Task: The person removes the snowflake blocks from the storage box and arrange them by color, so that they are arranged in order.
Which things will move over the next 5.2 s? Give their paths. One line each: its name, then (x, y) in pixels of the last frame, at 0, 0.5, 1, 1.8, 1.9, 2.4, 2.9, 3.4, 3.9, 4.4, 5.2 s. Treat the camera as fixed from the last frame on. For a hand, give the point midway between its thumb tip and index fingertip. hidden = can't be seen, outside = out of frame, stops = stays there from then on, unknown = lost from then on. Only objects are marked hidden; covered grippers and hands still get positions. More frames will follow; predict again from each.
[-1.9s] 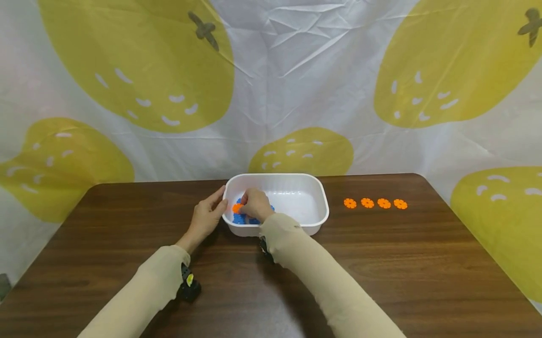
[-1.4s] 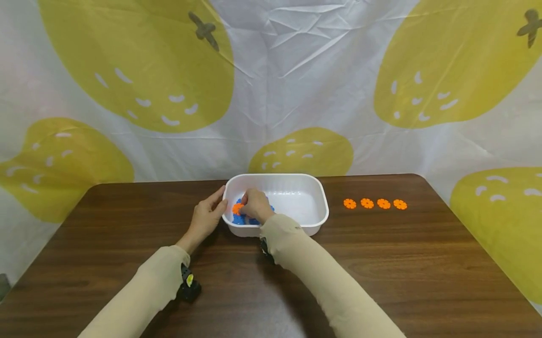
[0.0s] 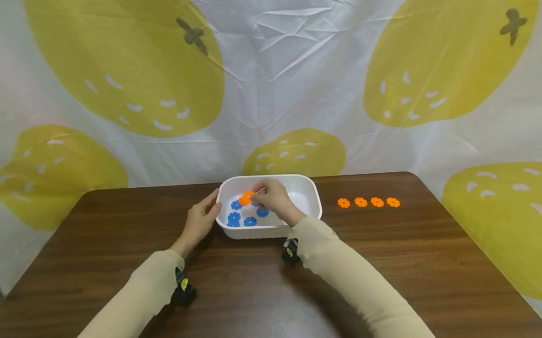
orange snowflake block: (249, 196) (276, 188) (300, 183) (351, 184) (361, 185) (394, 193) (408, 199) stops
right hand: (257, 195) (282, 186) (305, 182) (354, 184) (363, 184) (393, 192) (405, 199) (407, 201) stops

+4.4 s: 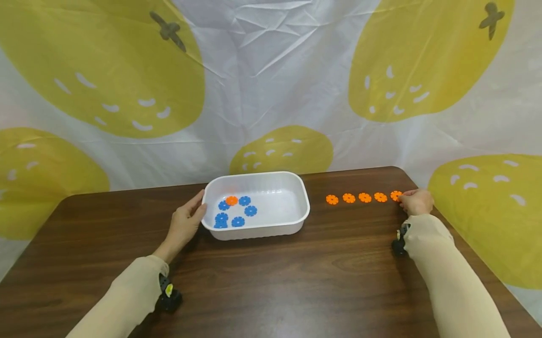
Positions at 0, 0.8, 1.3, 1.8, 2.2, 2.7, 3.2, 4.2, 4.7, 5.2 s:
right hand: (395, 197) (395, 197) (385, 187) (323, 169) (272, 177) (244, 191) (240, 197) (241, 200) stops

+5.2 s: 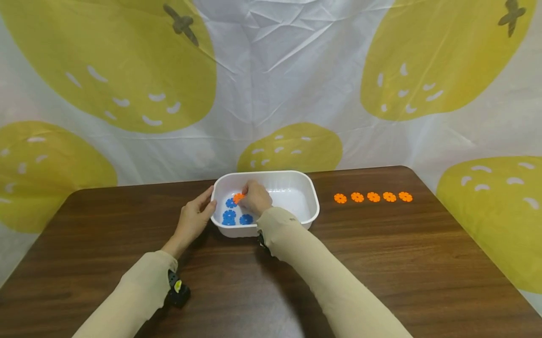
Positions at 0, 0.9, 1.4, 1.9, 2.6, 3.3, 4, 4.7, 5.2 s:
orange snowflake block: (239, 198) (238, 200) (238, 196) (250, 188) (307, 173) (383, 180) (421, 194) stops
right hand: (248, 199) (248, 198) (247, 194) (258, 186) (313, 174) (383, 179) (417, 195) stops

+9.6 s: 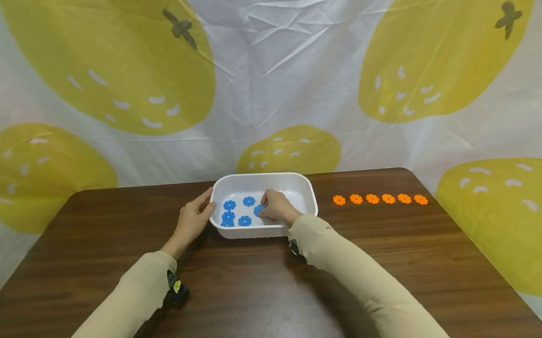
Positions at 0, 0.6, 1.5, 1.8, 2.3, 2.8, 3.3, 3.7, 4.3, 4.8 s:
blue snowflake block: (259, 210) (260, 211) (279, 189) (320, 184) (345, 212) stops
right hand: (265, 208) (266, 208) (286, 187) (323, 183) (346, 206) (346, 211) (345, 212) (345, 208) (287, 190) (254, 209)

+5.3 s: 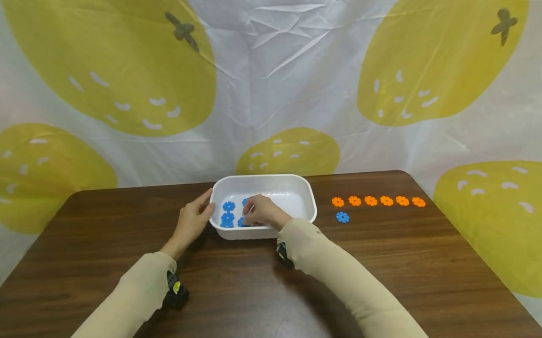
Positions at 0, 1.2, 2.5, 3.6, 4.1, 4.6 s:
blue snowflake block: (243, 222) (244, 221) (312, 186) (360, 215) stops
right hand: (250, 217) (252, 217) (317, 184) (360, 211) stops

